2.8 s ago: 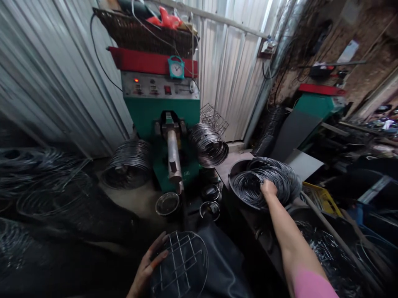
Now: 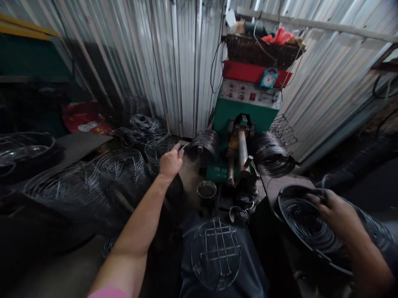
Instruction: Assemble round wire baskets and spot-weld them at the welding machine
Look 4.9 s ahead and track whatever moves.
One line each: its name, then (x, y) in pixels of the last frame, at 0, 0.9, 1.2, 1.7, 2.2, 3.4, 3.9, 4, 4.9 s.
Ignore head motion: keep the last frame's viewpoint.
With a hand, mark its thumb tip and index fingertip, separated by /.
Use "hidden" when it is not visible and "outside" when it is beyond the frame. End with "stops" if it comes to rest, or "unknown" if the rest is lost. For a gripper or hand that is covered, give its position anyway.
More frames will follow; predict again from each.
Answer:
round wire grid basket: (216, 252) (216, 250) (217, 254) (219, 256) (215, 263) (214, 257) (216, 261) (216, 257) (215, 255)
large wire ring: (324, 180) (213, 253) (215, 264) (217, 271) (212, 281) (215, 265) (217, 268) (217, 262) (216, 258)
small wire ring: (183, 149) hidden hidden (174, 258) (174, 261) (179, 251) (189, 250) (189, 241) (190, 240)
small dark metal spacer tool: (325, 191) (243, 227) (245, 247) (252, 260) (246, 269) (243, 260) (250, 267) (251, 263) (243, 255)
left hand: (185, 154)/(183, 150) (191, 267)/(196, 236) (192, 249)/(193, 238) (196, 257)/(196, 240) (194, 259)/(195, 240) (199, 297)/(195, 237) (195, 287)/(197, 239) (194, 254)/(194, 234) (198, 244)/(199, 232)

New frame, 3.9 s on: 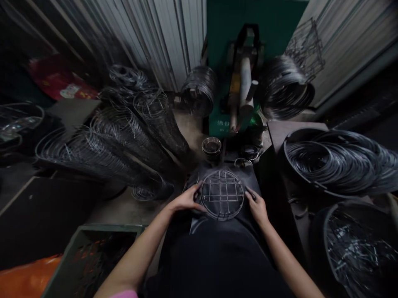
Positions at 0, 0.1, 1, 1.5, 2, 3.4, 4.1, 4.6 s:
small wire ring: (198, 187) (197, 181) (198, 181) (195, 184) (186, 168) (222, 187) (222, 186) (220, 189)
small dark metal spacer tool: (251, 195) (253, 193) (245, 188) (247, 189) (261, 186) (246, 179) (246, 182) (251, 177)
left hand: (206, 209)/(204, 180) (202, 189)/(201, 176) (205, 182)/(205, 175) (210, 204)/(205, 173) (189, 167)/(183, 156) (206, 181)/(205, 173) (218, 204)/(204, 174) (219, 157)/(215, 158)
right hand: (245, 190)/(244, 185) (245, 189)/(244, 183) (242, 186)/(237, 180) (240, 187)/(239, 180) (252, 180)/(249, 177) (238, 177)/(236, 172) (238, 182)/(239, 174) (249, 175)/(251, 172)

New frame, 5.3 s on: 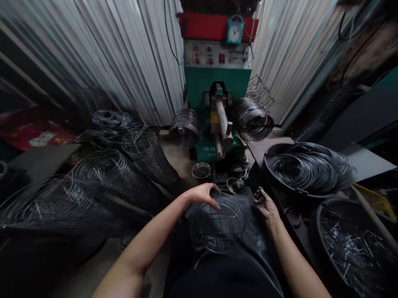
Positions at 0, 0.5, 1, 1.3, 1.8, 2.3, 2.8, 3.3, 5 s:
round wire grid basket: (221, 222) (217, 176) (223, 183) (225, 183) (225, 177) (222, 173) (221, 168) (220, 164) (217, 163)
small dark metal spacer tool: (259, 197) (255, 202) (231, 186) (235, 186) (232, 180) (229, 175) (228, 166) (233, 161) (255, 196)
left hand: (220, 208)/(220, 192) (217, 188)/(213, 169) (224, 193)/(222, 174) (226, 191)/(222, 171) (225, 183)/(220, 165) (220, 177)/(220, 164) (220, 169)/(218, 157) (219, 165)/(217, 152) (213, 168)/(203, 158)
right hand: (259, 187)/(259, 188) (249, 200)/(248, 199) (231, 187)/(226, 186) (231, 188)/(226, 186) (229, 181)/(226, 182) (225, 175)/(223, 176) (225, 166)/(223, 166) (229, 160)/(228, 161) (254, 192)/(254, 192)

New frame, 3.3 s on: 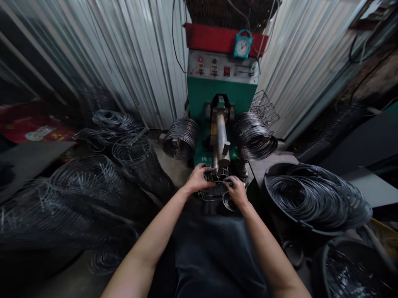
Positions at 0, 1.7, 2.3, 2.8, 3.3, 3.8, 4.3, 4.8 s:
round wire grid basket: (214, 184) (211, 181) (211, 206) (214, 200) (217, 207) (215, 205) (218, 207) (216, 197)
small dark metal spacer tool: (229, 183) (251, 226) (254, 226) (250, 230) (228, 213) (225, 210) (227, 215) (224, 202)
left hand: (213, 185)/(213, 170) (205, 189)/(197, 174) (205, 218)/(197, 189) (210, 216)/(206, 187) (213, 219)/(214, 201) (213, 216)/(213, 198) (213, 218)/(212, 199) (212, 205)/(211, 188)
right hand: (224, 181)/(223, 182) (249, 222)/(250, 220) (256, 218)/(256, 218) (243, 230)/(239, 226) (224, 213)/(220, 212) (222, 212)/(215, 209) (222, 216)/(217, 213) (220, 202)/(215, 202)

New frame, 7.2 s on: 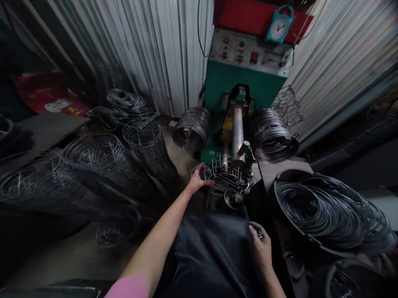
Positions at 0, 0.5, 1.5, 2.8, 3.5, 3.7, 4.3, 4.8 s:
round wire grid basket: hidden (217, 202) (225, 199) (224, 185) (219, 179) (219, 178) (222, 206) (224, 209)
small dark metal spacer tool: (259, 234) (231, 210) (230, 209) (247, 225) (260, 227) (256, 229) (238, 212) (233, 211)
right hand: (249, 226)/(248, 224) (228, 217)/(226, 211) (225, 212)/(220, 204) (247, 223)/(247, 216) (263, 221)/(262, 218) (253, 227)/(251, 223) (232, 220)/(234, 214) (229, 213)/(229, 212)

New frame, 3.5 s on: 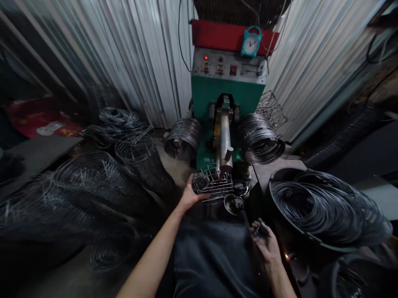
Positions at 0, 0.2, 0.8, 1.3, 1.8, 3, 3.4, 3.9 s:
round wire grid basket: (213, 185) (213, 184) (216, 212) (219, 214) (221, 215) (214, 195) (215, 190) (217, 182)
small dark metal spacer tool: (258, 229) (254, 232) (233, 216) (227, 216) (228, 222) (223, 197) (229, 195) (240, 221)
left hand: (208, 194)/(194, 173) (207, 192)/(196, 175) (215, 224)/(209, 190) (218, 225)/(216, 196) (218, 225)/(217, 194) (216, 198)/(214, 174) (217, 190)/(213, 168) (219, 185)/(213, 163)
right hand: (260, 222)/(259, 220) (251, 230)/(250, 226) (227, 225)/(229, 218) (225, 218)/(224, 217) (223, 227)/(218, 218) (221, 197)/(215, 195) (224, 193)/(225, 186) (237, 213)/(238, 211)

